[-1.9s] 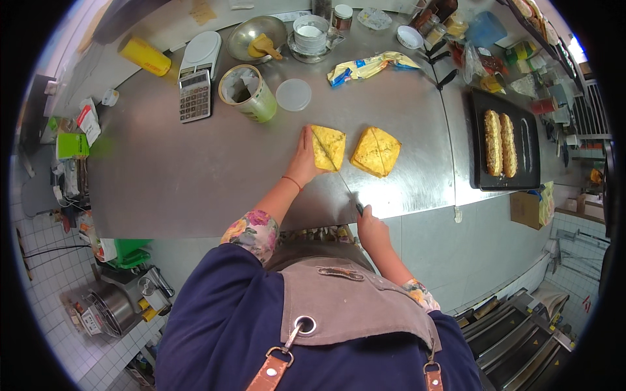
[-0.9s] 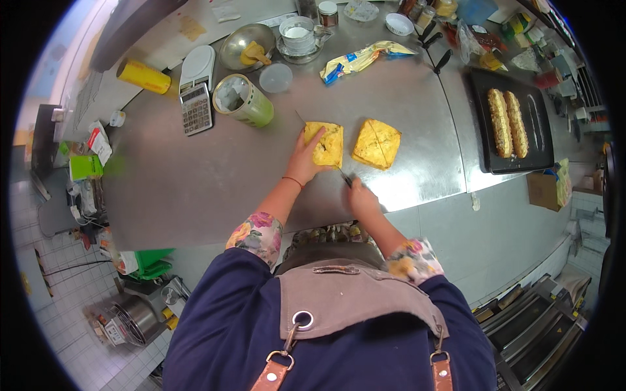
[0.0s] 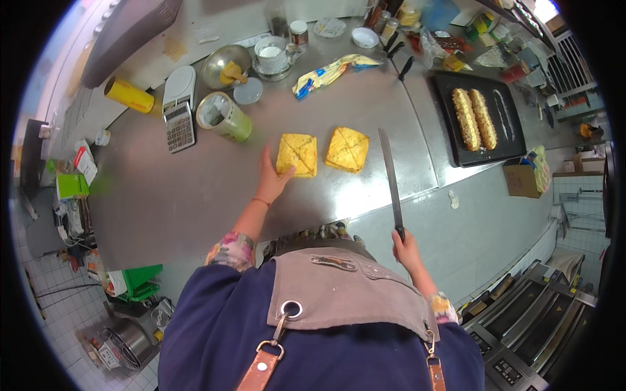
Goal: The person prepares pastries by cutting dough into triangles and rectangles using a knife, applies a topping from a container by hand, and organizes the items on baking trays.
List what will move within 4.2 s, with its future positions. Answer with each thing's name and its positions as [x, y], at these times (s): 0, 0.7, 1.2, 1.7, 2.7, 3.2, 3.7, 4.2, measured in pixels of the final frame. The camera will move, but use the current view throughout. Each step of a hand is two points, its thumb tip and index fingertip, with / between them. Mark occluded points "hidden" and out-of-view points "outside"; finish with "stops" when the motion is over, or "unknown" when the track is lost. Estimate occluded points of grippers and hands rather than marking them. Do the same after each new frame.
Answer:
long bread knife with black handle: [393, 186] [392, 131] [389, 116] stops
square yellow sandwich: [297, 155] [295, 161] [294, 162] [303, 156] [301, 163] [307, 165] stops
square yellow sandwich: [347, 150] [347, 150] [347, 150] [347, 150] [342, 152] [345, 153] [352, 73] outside
left hand: [293, 170]/[271, 148] [285, 177]/[282, 176] [278, 178]/[284, 173] [285, 159]/[284, 157] [300, 143]/[290, 141] [339, 132]/[339, 133] [340, 57]/[340, 66] outside
right hand: [393, 234]/[397, 243] [396, 177]/[405, 159] [307, 138]/[308, 133] [346, 121]/[350, 117] [344, 164]/[360, 155] [350, 165]/[365, 151] [363, 91]/[372, 66] outside

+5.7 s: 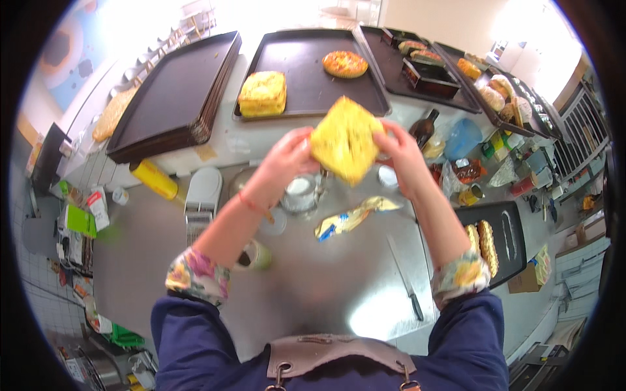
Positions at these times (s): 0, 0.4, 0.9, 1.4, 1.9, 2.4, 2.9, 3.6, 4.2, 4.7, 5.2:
square yellow sandwich: [346, 140] [309, 90] [332, 88] stops
black baking tray with two long cream buns: [492, 242] [492, 242] [492, 242] [492, 242] [489, 249] [507, 276] [498, 254] [181, 154] [184, 92] [175, 82] [175, 82]
left hand: [306, 142]/[314, 137] [284, 84]/[289, 83] [290, 86]/[289, 83] [405, 291]/[413, 274] [443, 270]/[440, 270] [456, 285]/[457, 281] [403, 298]/[411, 280] [158, 258]/[143, 228] [134, 136]/[152, 137] [460, 329]/[457, 330] [476, 297]/[478, 283]
right hand: [372, 137]/[369, 127] [330, 75]/[326, 82] [351, 110]/[360, 99] [433, 345]/[446, 338] [480, 285]/[481, 284] [497, 313]/[498, 308] [513, 317]/[524, 300] [276, 117]/[273, 119] [391, 344]/[391, 340] [425, 387]/[420, 390] [486, 354]/[489, 347]

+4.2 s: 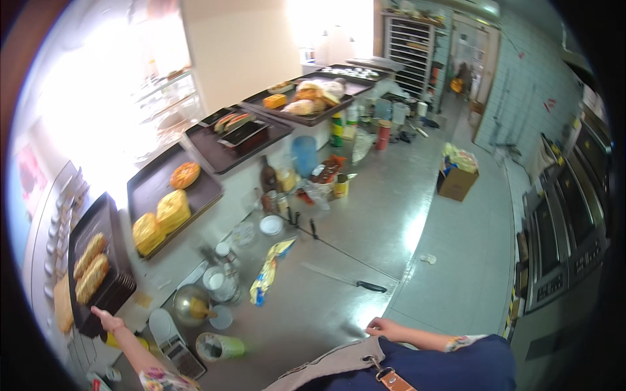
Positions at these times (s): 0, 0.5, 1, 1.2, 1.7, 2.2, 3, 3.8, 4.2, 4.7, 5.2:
black baking tray with two long cream buns: [96, 262] [83, 308] stops
chocolate-coated oval loaf: [327, 87] [327, 87] [327, 87] [327, 87] [327, 87] [326, 91] [373, 142] [403, 203] [438, 266] [386, 346] [264, 373]
chocolate-coated oval loaf: [297, 86] [297, 86] [297, 86] [297, 86] [297, 86] [297, 86] [297, 86] [343, 68] [401, 192] [355, 298] [273, 339]
left hand: [85, 308]/[96, 306] [406, 276]/[406, 278] [408, 243]/[401, 233] [410, 219]/[402, 212] [404, 130]/[401, 127] [395, 136]/[392, 136] [371, 141]/[364, 141] [400, 208]/[389, 200] [436, 277]/[426, 267] [387, 361]/[375, 349] [261, 379]/[259, 373]
right hand: [359, 332]/[361, 329] [451, 326]/[453, 330] [471, 259]/[468, 254] [463, 223]/[461, 220] [407, 98]/[402, 92] [339, 90]/[324, 82] [318, 79]/[315, 72] [355, 62]/[347, 65] [405, 173]/[399, 185] [363, 286]/[348, 290] [294, 330]/[268, 329]

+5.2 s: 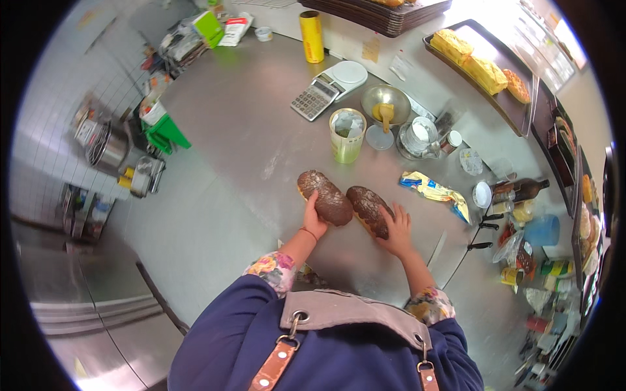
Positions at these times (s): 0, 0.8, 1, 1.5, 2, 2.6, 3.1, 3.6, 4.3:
round translucent plastic lid: [379, 137] [379, 137] [377, 145] [370, 137] [332, 108] [320, 99] [321, 89] [324, 90] [364, 52]
green cylindrical canister: [346, 136] [322, 127] [328, 126] [329, 125] [334, 127] [326, 130] [327, 128] [325, 117] [362, 79]
left hand: [318, 194]/[323, 191] [320, 137]/[321, 105] [324, 138]/[325, 104] [324, 136]/[326, 102] [320, 112]/[328, 103] [321, 111]/[330, 108] [322, 111]/[333, 110] [320, 115]/[326, 102] [320, 90]/[327, 89]
right hand: [379, 235]/[384, 206] [360, 160]/[368, 149] [368, 161]/[371, 159] [358, 157]/[366, 145] [349, 123]/[355, 117] [330, 120]/[338, 102] [307, 120]/[324, 96] [315, 125]/[327, 94] [357, 78]/[354, 56]

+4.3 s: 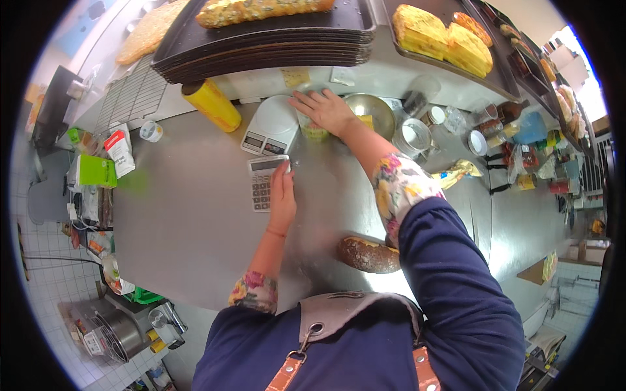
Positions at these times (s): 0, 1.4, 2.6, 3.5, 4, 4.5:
long bread knife with black handle: hidden [434, 282] [512, 337] [551, 299] [554, 290] [570, 282]
round translucent plastic lid: [311, 98] [420, 165] hidden hidden hidden hidden
green cylindrical canister: [314, 122] [325, 110] stops
dark grey cloth: hidden hidden [570, 215] [570, 215] [572, 221] [594, 248]
grey calculator: [267, 183] [279, 192] stops
left hand: [287, 178]/[288, 167] [446, 291]/[444, 283] [508, 283]/[510, 268] [570, 236]/[572, 235] [573, 217]/[571, 215] [593, 253]/[595, 249]
right hand: [309, 127]/[290, 104] [443, 315]/[446, 307] [506, 338]/[505, 339] [543, 304]/[542, 305] [545, 296]/[545, 296] [564, 286]/[565, 286]

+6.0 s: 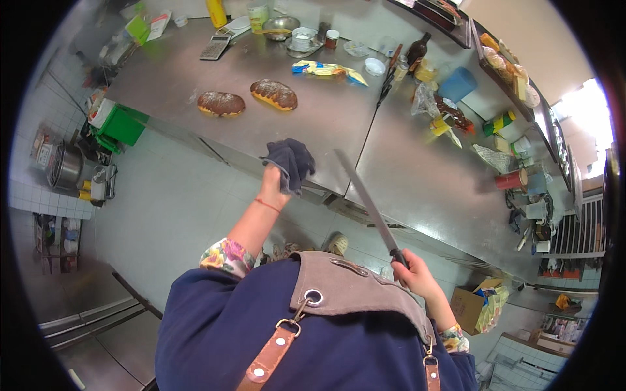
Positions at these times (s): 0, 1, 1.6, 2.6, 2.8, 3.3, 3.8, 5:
long bread knife with black handle: [372, 209] [404, 188] [422, 226] [226, 103] [224, 109] [224, 115] [224, 116] [229, 134]
dark grey cloth: [290, 162] [387, 175] [399, 167] stops
left hand: [289, 150]/[294, 147] [390, 162]/[396, 164] [371, 168]/[357, 169] [216, 114]/[221, 93] [199, 120]/[205, 95] [194, 111]/[195, 99] [219, 115]/[220, 93] [219, 115]/[221, 97]
right hand: [393, 261]/[395, 265] [413, 234]/[417, 229] [418, 225]/[420, 234] [222, 130]/[228, 129] [221, 137]/[226, 136] [219, 144]/[224, 145] [218, 144]/[223, 145] [225, 158]/[231, 158]

